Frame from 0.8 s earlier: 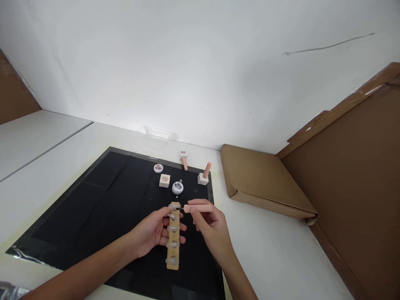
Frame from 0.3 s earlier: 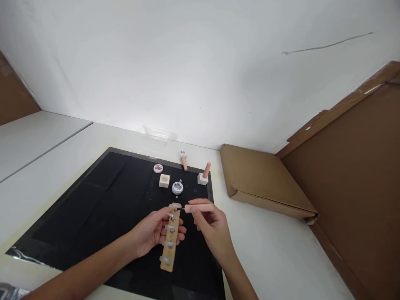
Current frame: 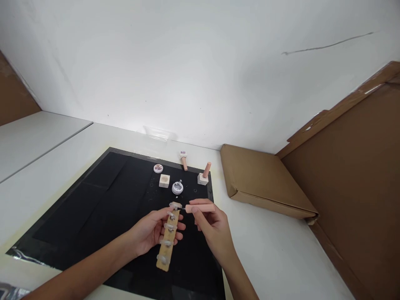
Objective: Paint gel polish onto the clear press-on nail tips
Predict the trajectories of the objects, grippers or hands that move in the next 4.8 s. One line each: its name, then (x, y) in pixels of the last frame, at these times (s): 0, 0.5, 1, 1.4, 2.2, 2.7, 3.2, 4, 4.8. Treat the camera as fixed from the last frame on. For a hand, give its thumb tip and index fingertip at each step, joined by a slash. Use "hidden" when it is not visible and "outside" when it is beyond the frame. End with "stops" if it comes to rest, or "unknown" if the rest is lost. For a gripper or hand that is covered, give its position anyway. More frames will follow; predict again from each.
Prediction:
wooden nail tip holder: (168, 238) (165, 228) (162, 228) (161, 232) (161, 232) (161, 232) (164, 234) (166, 238) (165, 239)
pink-handled gel polish brush: (198, 208) (198, 208) (197, 209) (196, 209) (191, 211) stops
left hand: (173, 206)/(182, 217) (170, 201)/(177, 212) (166, 196)/(174, 207) (167, 198)/(172, 211) (170, 198)/(174, 213) (172, 199)/(173, 213) (171, 205)/(172, 212) (172, 206)/(175, 216) (172, 207)/(175, 218)
right hand: (193, 205)/(189, 213) (192, 205)/(189, 214) (190, 206)/(187, 214) (190, 206)/(186, 213) (185, 209)/(179, 211) (184, 208)/(180, 210) (184, 208)/(180, 210) (183, 212)/(178, 213) (183, 211)/(177, 215)

